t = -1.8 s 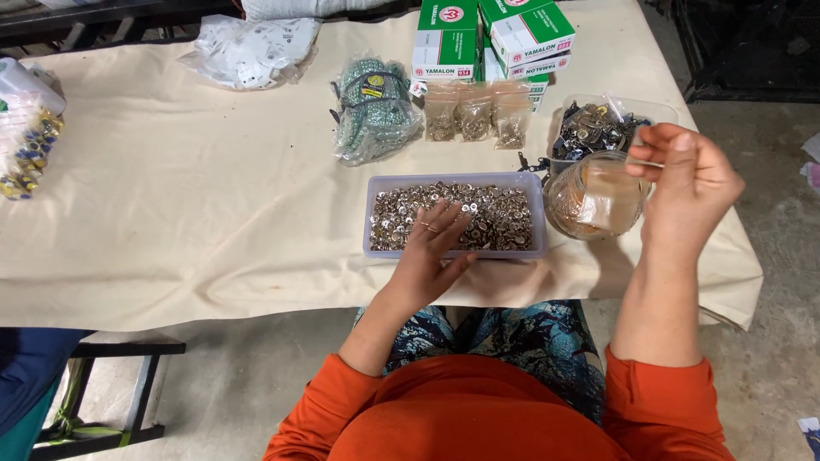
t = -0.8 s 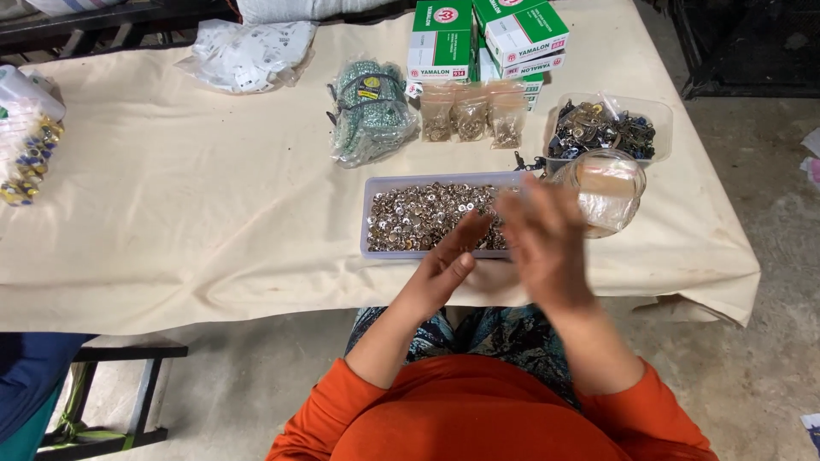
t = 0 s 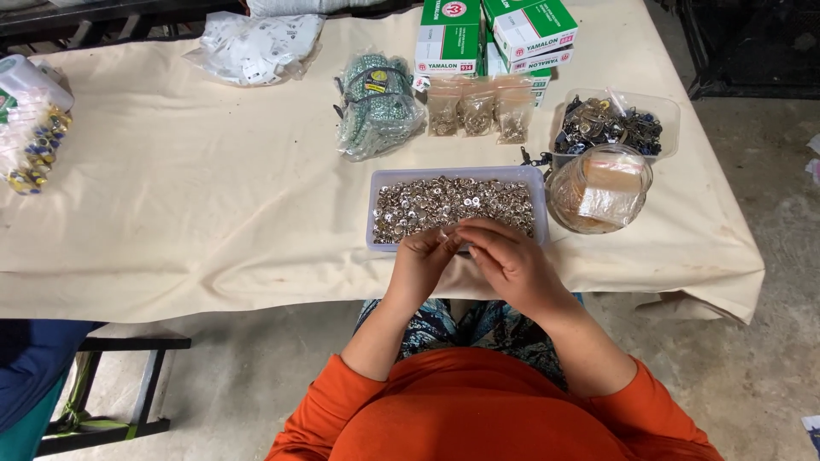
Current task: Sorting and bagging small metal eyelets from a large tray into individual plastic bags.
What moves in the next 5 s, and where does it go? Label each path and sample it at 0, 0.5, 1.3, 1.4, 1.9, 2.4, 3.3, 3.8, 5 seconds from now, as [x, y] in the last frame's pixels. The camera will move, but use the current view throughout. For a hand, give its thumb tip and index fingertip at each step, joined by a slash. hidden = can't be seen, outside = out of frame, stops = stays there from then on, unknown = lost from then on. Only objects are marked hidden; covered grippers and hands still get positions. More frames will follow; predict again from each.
small clear zip bag: [455, 243] [462, 279] [457, 314] [457, 305] [434, 232] [415, 198] [421, 200] stops
left hand: [475, 236]/[473, 241] [467, 251]/[489, 239] [475, 315]/[494, 288] [472, 309]/[487, 284] [450, 256]/[448, 212] [427, 209]/[411, 175] [436, 215]/[420, 180] [439, 216]/[426, 185] [439, 216]/[425, 186]
right hand: [473, 246]/[458, 230] [468, 268]/[463, 252] [477, 307]/[480, 319] [475, 301]/[462, 304] [482, 240]/[469, 213] [467, 207]/[460, 205] [468, 195]/[463, 195] [439, 182]/[429, 174] [463, 226]/[462, 211]

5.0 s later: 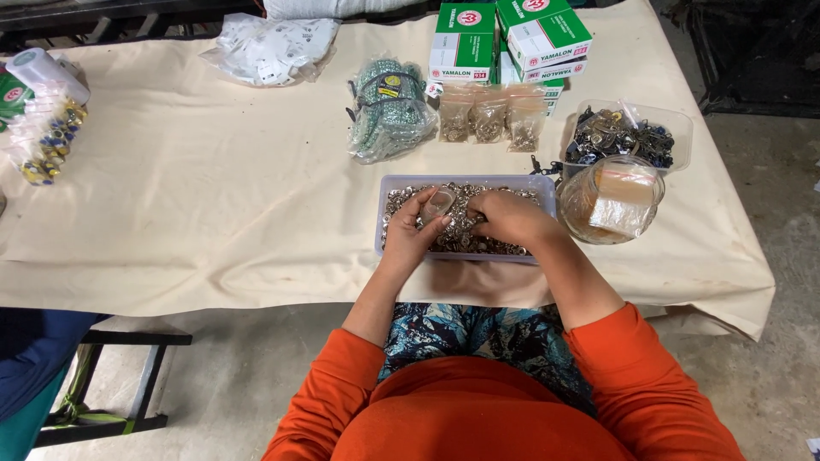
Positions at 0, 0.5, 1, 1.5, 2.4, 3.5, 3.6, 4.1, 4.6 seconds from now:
small metal eyelet: hidden [481, 192] [469, 175] [450, 182] hidden hidden hidden hidden hidden
small metal eyelet: hidden hidden hidden hidden hidden [475, 184] [477, 183] [445, 184] [447, 184]
right hand: [474, 232]/[473, 217] [487, 200]/[482, 189] [473, 180]/[467, 170] [456, 186]/[449, 180] [450, 190]/[441, 178] [478, 188]/[473, 184] [482, 186]/[475, 181] [447, 187]/[440, 179] [452, 187]/[444, 179]

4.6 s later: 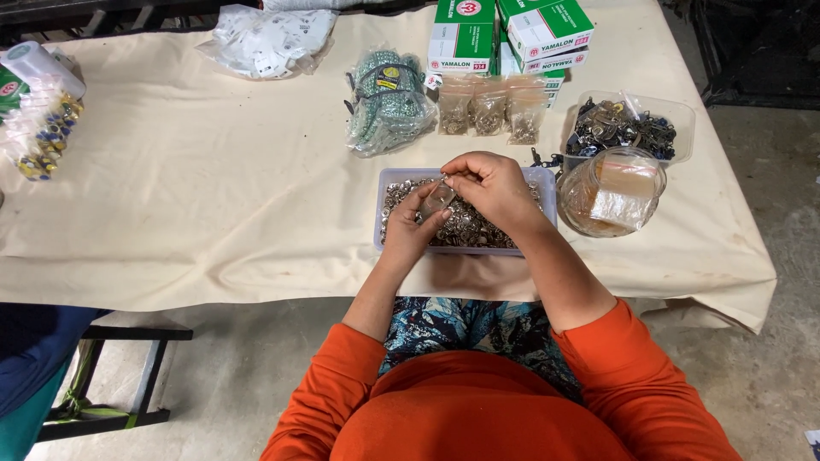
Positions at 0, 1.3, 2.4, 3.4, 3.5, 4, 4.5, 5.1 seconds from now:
small metal eyelet: hidden hidden hidden hidden hidden [474, 189] [448, 182] hidden
right hand: [451, 180]/[443, 172] [469, 211]/[465, 207] [449, 184]/[447, 182] [477, 215]/[476, 198] [476, 229]/[476, 212] [483, 195]/[475, 187] [455, 184]/[445, 174] [457, 180]/[440, 179]

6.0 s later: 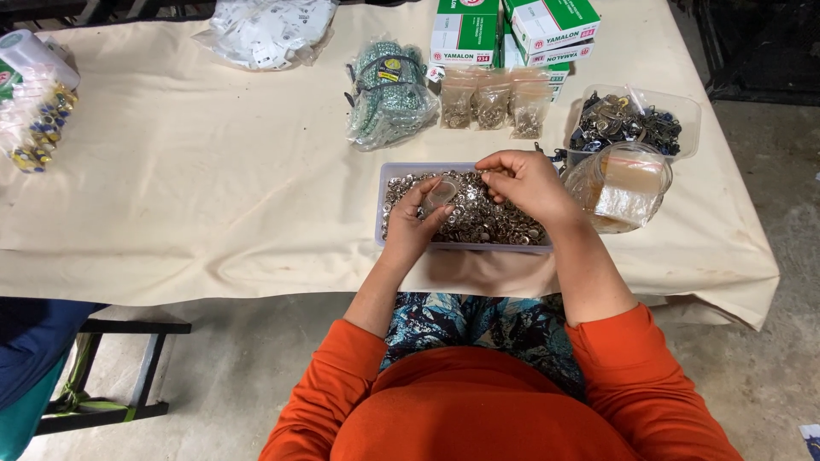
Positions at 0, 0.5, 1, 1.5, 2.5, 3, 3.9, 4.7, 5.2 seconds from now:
small metal eyelet: hidden hidden hidden hidden hidden hidden hidden [471, 172] [448, 174]
right hand: [489, 179]/[480, 171] [456, 173]/[442, 169] [449, 181]/[437, 174] [470, 216]/[464, 209] [462, 177]/[454, 171] [458, 171]/[447, 166] [483, 199]/[477, 203] [480, 175]/[471, 175] [457, 177]/[446, 172]

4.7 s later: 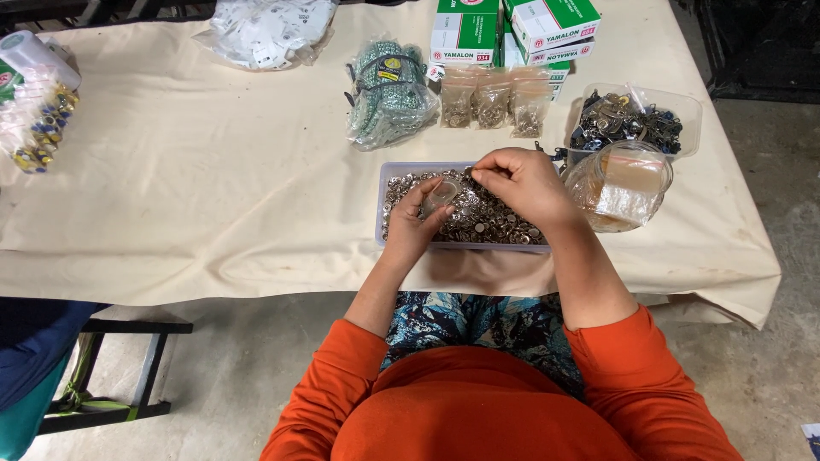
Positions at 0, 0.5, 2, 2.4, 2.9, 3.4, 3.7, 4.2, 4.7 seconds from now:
small metal eyelet: [471, 172] [448, 173] hidden hidden hidden hidden hidden hidden hidden
small metal eyelet: hidden hidden [485, 169] [455, 179] hidden hidden hidden hidden hidden
small metal eyelet: hidden hidden hidden hidden hidden hidden [481, 177] [453, 180] hidden
right hand: [481, 175]/[472, 174] [458, 177]/[446, 171] [485, 181]/[481, 179] [458, 181]/[450, 174] [478, 198]/[467, 194] [480, 199]/[477, 199] [484, 182]/[482, 179] [465, 180]/[459, 178] [455, 178]/[449, 173]

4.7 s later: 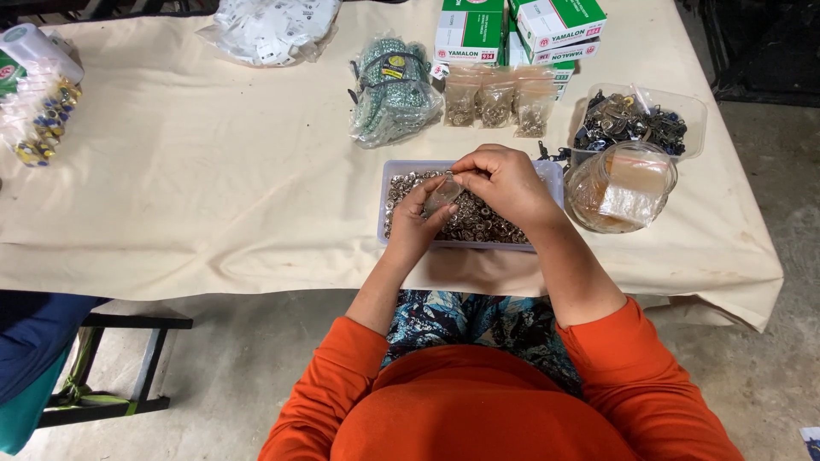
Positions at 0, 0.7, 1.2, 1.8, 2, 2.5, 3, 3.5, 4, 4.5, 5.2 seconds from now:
small metal eyelet: hidden hidden hidden hidden [483, 181] [479, 168] [455, 172] [452, 175] [451, 171] hidden hidden
right hand: [459, 177]/[453, 171] [448, 179]/[446, 173] [453, 176]/[448, 170] [483, 204]/[481, 202] [491, 188]/[486, 183] [485, 175]/[482, 166] [463, 177]/[457, 169] [462, 174]/[454, 169] [460, 174]/[448, 168] [457, 177]/[443, 177] [490, 201]/[486, 207]

